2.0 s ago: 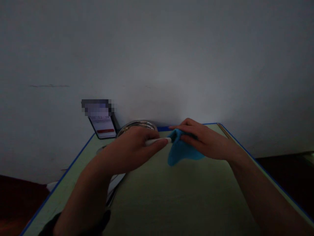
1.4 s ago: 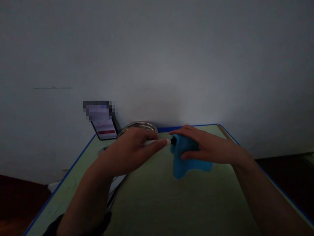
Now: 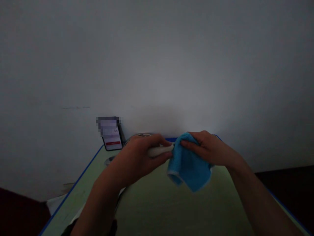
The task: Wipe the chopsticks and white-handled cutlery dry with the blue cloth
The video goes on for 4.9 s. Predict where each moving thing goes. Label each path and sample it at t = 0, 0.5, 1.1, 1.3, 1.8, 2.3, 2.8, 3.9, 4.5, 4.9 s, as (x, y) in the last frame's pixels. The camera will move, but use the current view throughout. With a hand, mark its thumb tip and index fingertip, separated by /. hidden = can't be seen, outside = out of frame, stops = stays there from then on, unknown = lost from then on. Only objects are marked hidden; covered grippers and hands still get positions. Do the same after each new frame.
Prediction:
small white-handled fork: (168, 149) (168, 150) (166, 147) (165, 146) (165, 157) (164, 163) (162, 157) (170, 173) (160, 167) (156, 166)
blue cloth with white trim: (189, 164) (191, 170) (183, 157) (185, 160) (191, 177) (198, 190) (187, 171) hidden (194, 181) (194, 184)
left hand: (172, 155)/(170, 149) (165, 144)/(164, 153) (171, 150)/(166, 165) (169, 149)/(160, 167) (167, 155)/(153, 173) (165, 156)/(151, 179) (164, 150)/(155, 171) (169, 178)/(172, 182) (172, 176)/(168, 171) (170, 175)/(162, 169)
right hand: (182, 144)/(188, 151) (180, 150)/(182, 150) (177, 135)/(177, 135) (182, 136)/(181, 143) (178, 158)/(179, 157) (180, 161)/(181, 166) (175, 149)/(179, 154) unknown

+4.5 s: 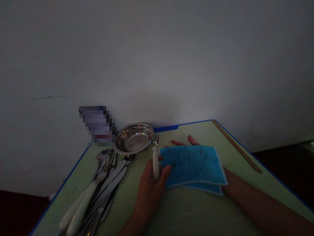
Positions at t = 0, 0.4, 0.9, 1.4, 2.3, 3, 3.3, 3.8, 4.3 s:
small white-handled fork: (156, 157) (152, 156) (155, 155) (150, 153) (149, 152) (155, 160) (158, 161) stops
blue cloth with white trim: (192, 168) (192, 171) (194, 179) (182, 162) (182, 166) (180, 167) (182, 167) (182, 168) (188, 170)
left hand: (169, 165)/(164, 160) (166, 164)/(158, 159) (166, 168)/(161, 163) (162, 164)/(155, 161) (161, 163)/(156, 163) (168, 170)/(166, 175) (170, 171)/(169, 174) stops
right hand: (188, 137)/(171, 141) (191, 134)/(172, 140) (188, 147)/(179, 145) (191, 177)/(188, 172) (190, 183)/(193, 180) (187, 174)/(191, 177) (182, 173)/(186, 177) (183, 178)/(187, 180) (186, 158)/(187, 146)

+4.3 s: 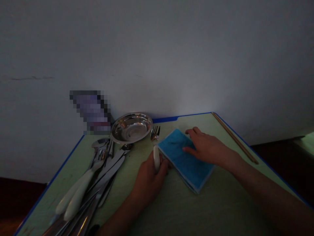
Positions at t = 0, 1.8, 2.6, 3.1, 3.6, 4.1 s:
small white-handled fork: (156, 150) hidden (166, 156) (171, 159) (172, 162) (172, 163)
blue cloth with white trim: (186, 160) (162, 150) (186, 147) (182, 168) (178, 167) (178, 170)
left hand: (167, 160)/(168, 162) (155, 167)/(160, 169) (166, 162)/(166, 180) (171, 165)/(170, 184) (174, 167)/(176, 184) (172, 166)/(175, 183)
right hand: (185, 148)/(186, 137) (172, 138)/(166, 139) (192, 141)/(190, 139) (190, 151)/(188, 160) (181, 151)/(175, 154) (177, 158)/(173, 154)

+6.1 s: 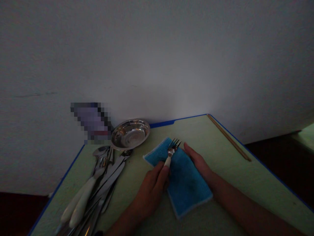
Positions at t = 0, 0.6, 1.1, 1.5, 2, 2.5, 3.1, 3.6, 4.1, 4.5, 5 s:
small white-handled fork: (168, 161) (163, 159) (168, 160) (169, 162) (171, 167) (171, 166) stops
blue cloth with white trim: (183, 178) (183, 179) (184, 163) (176, 171) (178, 167) (176, 163) (183, 168) (180, 163) (183, 170) stops
left hand: (169, 166)/(171, 178) (161, 165)/(166, 173) (169, 166)/(170, 181) (171, 170)/(175, 177) (173, 174)/(176, 180) (171, 173)/(174, 185) (170, 169)/(166, 187) (171, 172)/(170, 186) (171, 169)/(168, 186) (172, 170)/(172, 185) (171, 169)/(169, 184)
right hand: (181, 145)/(168, 153) (178, 150)/(166, 156) (182, 150)/(177, 150) (175, 160)/(170, 153) (176, 153)/(172, 152) (176, 151)/(176, 151) (184, 154)/(182, 160) (180, 154)/(179, 158) (184, 156)/(177, 158) (181, 158)/(176, 152) (181, 157)/(175, 153)

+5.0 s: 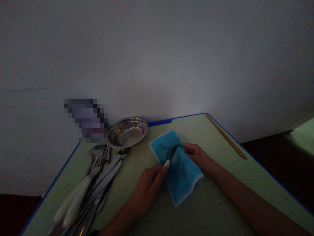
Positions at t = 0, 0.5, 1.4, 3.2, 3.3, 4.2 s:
small white-handled fork: (168, 163) (167, 162) (169, 162) (164, 160) (162, 158) (159, 155)
blue cloth with white trim: (179, 167) (176, 161) (185, 159) hidden (187, 157) (183, 146)
left hand: (168, 168)/(166, 184) (169, 169)/(168, 182) (169, 168)/(170, 181) (168, 168)/(169, 175) (167, 167)/(167, 174) (163, 162)/(162, 173)
right hand: (178, 156)/(172, 152) (176, 153)/(176, 144) (186, 143)/(180, 137) unknown

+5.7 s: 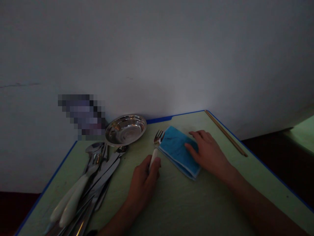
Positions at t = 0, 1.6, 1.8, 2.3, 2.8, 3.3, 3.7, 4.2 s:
small white-handled fork: (155, 152) (168, 159) (167, 161) (166, 167) (158, 154) (152, 152) (165, 160) (166, 160)
blue cloth with white trim: (180, 151) hidden (165, 160) (173, 149) (179, 151) (181, 140) (176, 155) (180, 156)
left hand: (160, 158)/(159, 171) (168, 168)/(169, 181) (165, 174)/(171, 173) (170, 170)/(172, 183) (158, 158)/(159, 172) (154, 157)/(156, 169) (164, 167)/(164, 184) (166, 166)/(165, 183)

